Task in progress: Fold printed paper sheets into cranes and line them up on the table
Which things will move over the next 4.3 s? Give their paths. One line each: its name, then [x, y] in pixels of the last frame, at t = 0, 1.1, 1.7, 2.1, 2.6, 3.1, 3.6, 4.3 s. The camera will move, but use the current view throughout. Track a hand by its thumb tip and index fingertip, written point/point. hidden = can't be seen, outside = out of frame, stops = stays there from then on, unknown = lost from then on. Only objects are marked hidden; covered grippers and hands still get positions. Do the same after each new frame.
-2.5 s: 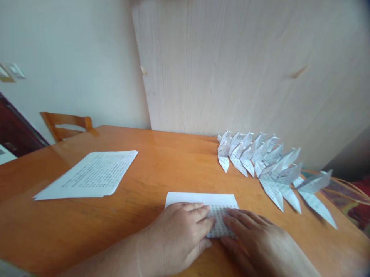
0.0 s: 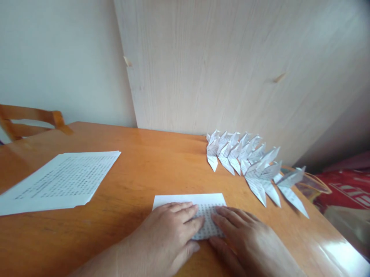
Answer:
left hand: [197, 247]/[207, 224] [196, 225]/[205, 212] [189, 235]/[205, 222] [190, 237]/[203, 217] [191, 235]/[202, 211] stops
right hand: [218, 236]/[212, 223] [220, 275]/[211, 220] outside/[217, 217] outside/[220, 219] outside/[218, 218] outside/[199, 237] outside/[224, 239] [237, 227]/[224, 209]

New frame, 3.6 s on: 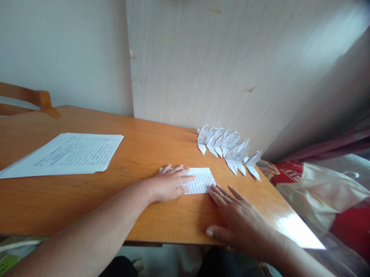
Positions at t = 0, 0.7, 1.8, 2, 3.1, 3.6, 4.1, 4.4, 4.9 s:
left hand: [188, 189]/[195, 179] [190, 189]/[195, 178] [178, 186]/[187, 176] [177, 187]/[187, 177] [177, 186]/[188, 178] [177, 187]/[188, 178] [179, 187]/[189, 179] [172, 189]/[186, 182] [165, 187]/[178, 179]
right hand: [208, 236]/[209, 191] [218, 177]/[210, 172] [204, 183]/[201, 172] [199, 201]/[195, 186] [171, 208]/[166, 201] [166, 212]/[160, 205] [183, 194]/[184, 194] [179, 196]/[181, 194] [170, 194]/[178, 195]

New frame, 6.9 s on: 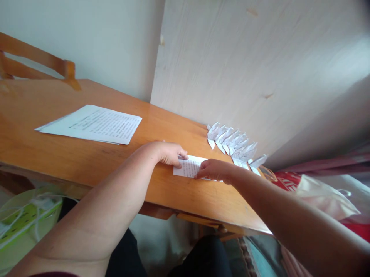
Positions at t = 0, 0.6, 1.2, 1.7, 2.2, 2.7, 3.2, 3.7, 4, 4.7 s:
left hand: [180, 168]/[190, 161] [180, 168]/[189, 161] [178, 166]/[188, 159] [178, 166]/[187, 160] [177, 166]/[187, 159] [180, 165]/[188, 156] [185, 173]/[187, 150] [186, 175]/[186, 152] stops
right hand: [196, 179]/[200, 176] [210, 181]/[214, 178] [221, 182]/[227, 181] [226, 184]/[229, 181] [228, 184]/[228, 181] [229, 180]/[229, 180] [218, 155]/[215, 153] [214, 165]/[214, 153] [213, 166]/[213, 156] [210, 166]/[209, 160]

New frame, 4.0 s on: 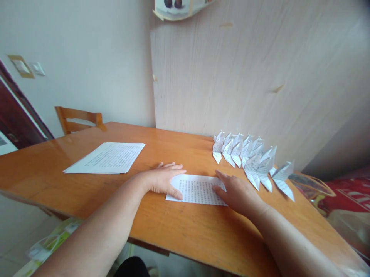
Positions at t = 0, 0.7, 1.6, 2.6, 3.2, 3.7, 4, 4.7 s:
printed white paper sheet: [196, 189] [194, 189] [200, 182] [201, 195] [201, 195] [201, 179] [205, 176] [203, 169]
left hand: [182, 201]/[186, 172] [182, 201]/[186, 172] [186, 172]/[190, 177] [183, 178]/[189, 184] [183, 180]/[194, 185] [188, 184]/[194, 185] [186, 177]/[189, 172] [187, 167]/[190, 159]
right hand: [217, 185]/[217, 172] [211, 187]/[212, 178] [216, 173]/[214, 163] [211, 191]/[204, 183] [205, 200]/[203, 190] [219, 172]/[215, 184] [244, 154]/[221, 164] [219, 169]/[220, 170]

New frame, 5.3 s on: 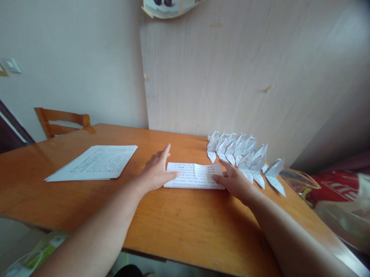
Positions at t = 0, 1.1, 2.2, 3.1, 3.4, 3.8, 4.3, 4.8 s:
printed white paper sheet: [194, 175] [192, 177] [192, 176] [193, 187] [193, 187] [193, 187] [194, 189] [195, 190]
left hand: [178, 172]/[169, 145] [192, 187]/[200, 182] [191, 189]/[199, 181] [199, 207]/[201, 192] [196, 209]/[199, 193] [197, 209]/[200, 190] [202, 211]/[198, 192] [202, 212]/[198, 193]
right hand: [213, 174]/[218, 160] [207, 190]/[204, 184] [207, 190]/[205, 180] [213, 205]/[209, 195] [212, 207]/[208, 193] [214, 208]/[208, 189] [215, 209]/[208, 193] [216, 210]/[210, 194]

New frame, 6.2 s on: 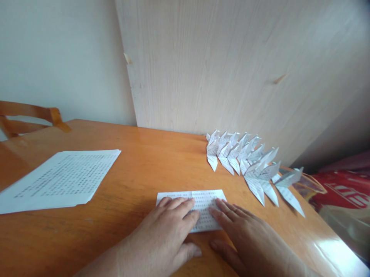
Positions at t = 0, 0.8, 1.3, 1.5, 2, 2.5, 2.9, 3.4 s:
left hand: [199, 254]/[203, 221] [202, 245]/[203, 219] [199, 229]/[202, 218] [197, 235]/[202, 215] [203, 233]/[202, 220] [200, 223]/[198, 215] [197, 222]/[199, 205] [198, 221]/[199, 202]
right hand: [220, 239]/[211, 209] [216, 258]/[213, 207] outside/[216, 205] stops

